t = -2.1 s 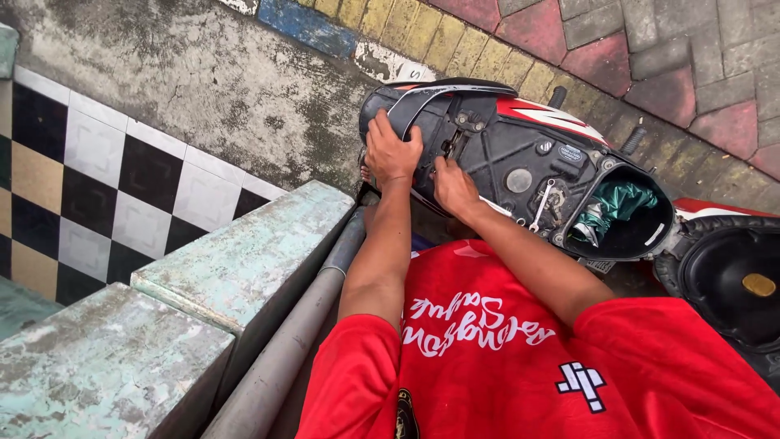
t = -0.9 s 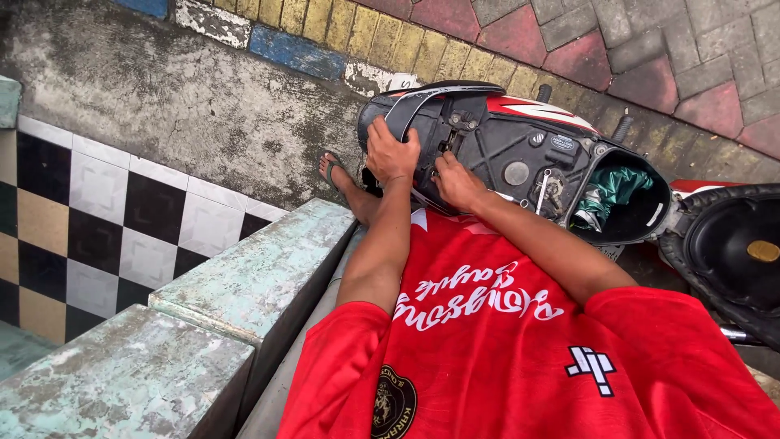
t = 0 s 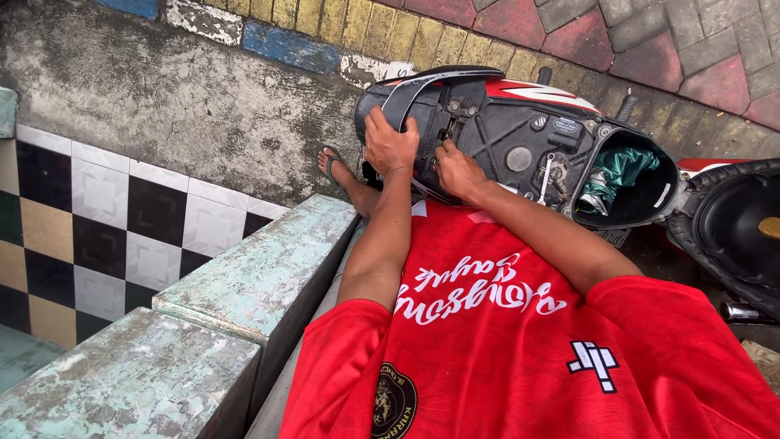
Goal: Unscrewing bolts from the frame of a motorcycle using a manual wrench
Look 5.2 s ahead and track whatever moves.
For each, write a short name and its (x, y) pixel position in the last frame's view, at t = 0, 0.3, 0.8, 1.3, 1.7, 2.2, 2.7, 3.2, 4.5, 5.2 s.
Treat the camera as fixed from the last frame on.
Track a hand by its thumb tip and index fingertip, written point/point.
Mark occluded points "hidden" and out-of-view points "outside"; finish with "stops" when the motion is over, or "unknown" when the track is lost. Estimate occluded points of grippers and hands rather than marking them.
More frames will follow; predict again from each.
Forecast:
silver ring wrench: (485, 182) (489, 142) (483, 184) (491, 157) (493, 170) (480, 190) (485, 131) (481, 187) (485, 183) (481, 195)
right hand: (436, 166)/(441, 159) (439, 163)/(442, 158) (436, 166)/(445, 159) (439, 166)/(441, 161) (442, 160)/(449, 153) (436, 167)/(443, 162) (438, 165)/(442, 168) (437, 164)/(444, 161) (436, 165)/(443, 164) (456, 155)/(456, 151)

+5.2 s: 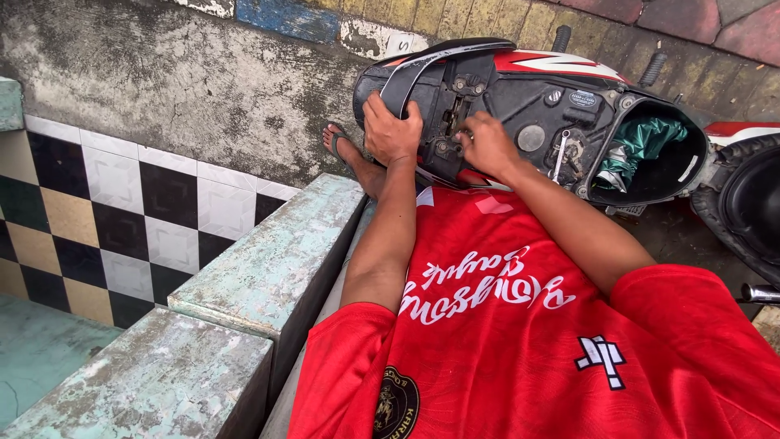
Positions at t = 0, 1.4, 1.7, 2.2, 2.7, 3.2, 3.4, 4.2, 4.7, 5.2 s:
silver ring wrench: (490, 178) (507, 162) (495, 148) (490, 145) (491, 157) (488, 144) (490, 118) (456, 146) stops
right hand: (461, 136)/(462, 131) (487, 147)/(488, 148) (490, 149)/(491, 146) (484, 146)/(479, 140) (488, 157)/(483, 152) (486, 149)/(482, 145) (475, 131)/(479, 128) (441, 155)/(444, 146) stops

